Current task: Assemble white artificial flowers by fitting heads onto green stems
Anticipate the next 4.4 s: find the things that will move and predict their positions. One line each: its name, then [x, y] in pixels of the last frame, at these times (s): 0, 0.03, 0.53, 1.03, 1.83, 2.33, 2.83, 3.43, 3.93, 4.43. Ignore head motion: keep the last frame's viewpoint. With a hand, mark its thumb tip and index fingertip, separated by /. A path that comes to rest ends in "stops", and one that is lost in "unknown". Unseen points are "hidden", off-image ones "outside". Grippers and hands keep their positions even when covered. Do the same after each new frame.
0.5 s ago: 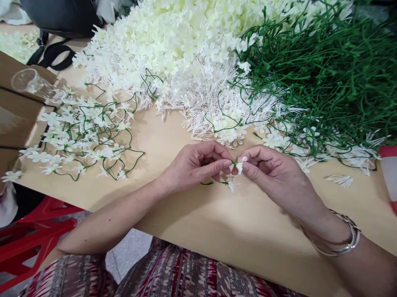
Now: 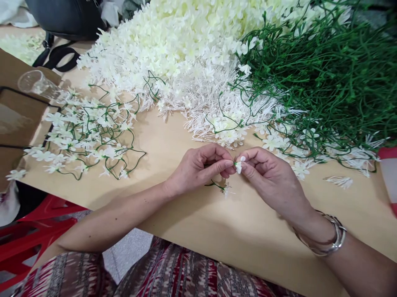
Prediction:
thin green stem with white blossom: [218, 185] [218, 185] [217, 184] [214, 173] [146, 127] stops
white flower head: [239, 165] [239, 165] [238, 163] [236, 151] [194, 133] [170, 123] stops
white flower head: hidden hidden hidden hidden [215, 157] [226, 149] [228, 152] [220, 152] [220, 147] [235, 152]
left hand: [241, 165]/[230, 165] [241, 165]/[230, 165] [240, 162]/[230, 164] [235, 154]/[226, 155] [176, 116]/[178, 116] [213, 164]/[208, 167] [224, 155]/[227, 150] [214, 154]/[222, 153] [229, 153]/[221, 148] [240, 160]/[229, 153]
right hand: [235, 162]/[238, 166] [235, 161]/[237, 166] [233, 160]/[236, 164] [253, 153]/[244, 149] [224, 171]/[213, 163] [243, 156]/[235, 151] [247, 151]/[241, 146] [237, 158]/[230, 155] [251, 152]/[244, 151] [242, 160]/[241, 162]

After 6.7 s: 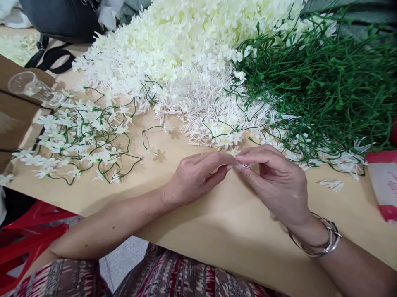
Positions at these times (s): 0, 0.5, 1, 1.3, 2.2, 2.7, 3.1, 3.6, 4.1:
thin curved green stem: [193, 185] [193, 185] [193, 185] [193, 185] [193, 185] [193, 185] [193, 185] [194, 173] [207, 180]
white flower head: [236, 165] [238, 163] [233, 155] [232, 153] [236, 161] [234, 165] [240, 163] [245, 159] [241, 168]
left hand: [226, 167]/[236, 165] [233, 170]/[233, 168] [237, 165]/[227, 155] [236, 160]/[225, 153] [241, 168]/[234, 162] [235, 170]/[233, 167] [238, 174]/[237, 166] [209, 176]/[211, 180] [235, 168]/[230, 167]
right hand: [235, 164]/[236, 163] [237, 167]/[243, 170] [239, 160]/[238, 162] [243, 160]/[242, 161] [238, 164]/[242, 177] [236, 167]/[245, 168] [238, 162]/[239, 163] [241, 157]/[244, 161] [235, 165]/[236, 169]

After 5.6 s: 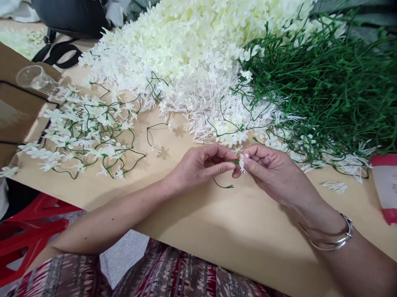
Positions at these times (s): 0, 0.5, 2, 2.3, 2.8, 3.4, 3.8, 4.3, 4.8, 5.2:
thin curved green stem: [214, 178] [214, 176] [195, 180] stops
white flower head: [242, 163] [238, 162] [222, 186] stops
white flower head: hidden hidden [234, 156] [234, 163] [238, 167] [238, 167] [228, 152] [231, 151] [225, 146] [224, 146]
flat white petal piece: hidden hidden hidden hidden hidden [258, 153] [261, 145] [237, 157] stops
left hand: [242, 168]/[236, 163] [242, 164]/[234, 168] [224, 155]/[222, 152] [232, 167]/[234, 163] [226, 159]/[231, 159] [237, 169]/[236, 172] [230, 158]/[222, 156] [231, 154]/[224, 155] [230, 149]/[222, 147] [233, 148]/[221, 146]
right hand: [237, 159]/[239, 167] [232, 160]/[237, 163] [239, 158]/[233, 159] [234, 163]/[234, 165] [262, 145]/[255, 146] [260, 147]/[254, 149] [264, 142]/[268, 135] [251, 147]/[250, 144] [258, 147]/[255, 148] [253, 154]/[246, 159]

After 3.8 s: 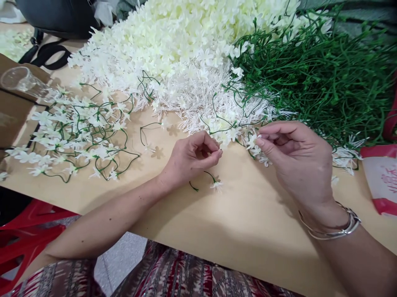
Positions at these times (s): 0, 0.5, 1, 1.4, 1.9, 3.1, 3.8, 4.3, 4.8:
white flower head: [221, 149] [223, 148] [218, 144] [216, 143] [231, 154] [234, 156] [234, 155] stops
flat white petal piece: [253, 141] [231, 154] [231, 154] [231, 154] hidden hidden hidden hidden hidden
left hand: [223, 155]/[215, 154] [224, 152]/[217, 152] [222, 147]/[215, 145] [225, 145]/[214, 144] [231, 155]/[228, 154] [229, 159]/[231, 158] [228, 158]/[230, 157] [234, 154]/[228, 153] [239, 158]/[225, 159]
right hand: [256, 138]/[260, 131] [245, 143]/[243, 141] [251, 144]/[247, 145] [246, 151]/[239, 155] [230, 156]/[239, 154] [232, 155]/[248, 147] [234, 156]/[235, 138] [234, 155]/[235, 155] [230, 156]/[239, 154]

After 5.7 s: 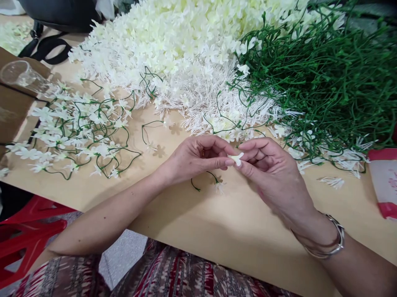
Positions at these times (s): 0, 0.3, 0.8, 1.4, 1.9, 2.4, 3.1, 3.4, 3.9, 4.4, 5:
white flower head: [236, 158] [236, 160] [235, 153] [240, 154] [235, 155] [232, 154] [231, 146] [238, 153] [242, 154] [239, 154] [240, 163]
left hand: [245, 167]/[236, 160] [240, 168]/[234, 162] [233, 159]/[233, 155] [242, 164]/[245, 155] [239, 162]/[237, 155] [241, 161]/[239, 155] [233, 145]/[231, 145] [239, 154]/[237, 149] [241, 160]/[243, 155] [243, 162]/[244, 159] [241, 161]/[243, 165]
right hand: [230, 161]/[239, 151] [232, 160]/[239, 149] [233, 156]/[242, 150] [235, 155]/[244, 152] [233, 158]/[242, 151] [237, 155]/[247, 153] [234, 154]/[242, 153] [237, 153]/[244, 153] [237, 157]/[248, 149] [240, 154]/[239, 155] [237, 161]/[228, 155]

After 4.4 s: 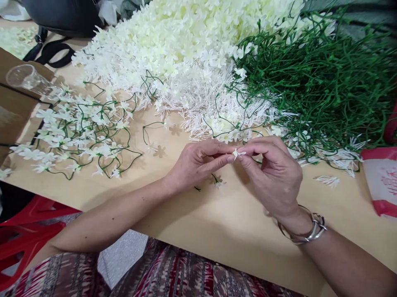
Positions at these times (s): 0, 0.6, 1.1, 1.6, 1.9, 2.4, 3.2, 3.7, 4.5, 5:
thin curved green stem: [196, 187] [196, 187] [196, 187] [211, 172] [205, 184] [206, 186] [206, 190] [205, 188] stops
white flower head: [219, 184] [219, 184] [219, 184] [235, 188] [243, 200] [239, 197] [240, 196] [238, 188] [240, 184] [240, 186]
white flower head: [237, 153] [238, 162] [245, 150] [247, 150] [245, 162] [234, 173] [230, 174] [229, 172] stops
left hand: [241, 161]/[242, 158] [239, 160]/[241, 164] [209, 188]/[211, 186] [211, 193]/[208, 194] [226, 168]/[219, 171] [228, 169]/[219, 172] [229, 174]/[220, 178] [228, 171]/[217, 176] [226, 167]/[216, 173] [228, 170]/[218, 174]
right hand: [238, 154]/[237, 154] [236, 161]/[226, 153] [243, 149]/[243, 150] [248, 150]/[247, 148] [244, 158]/[242, 158] [230, 171]/[230, 171] [225, 171]/[229, 176] [224, 170]/[227, 174] stops

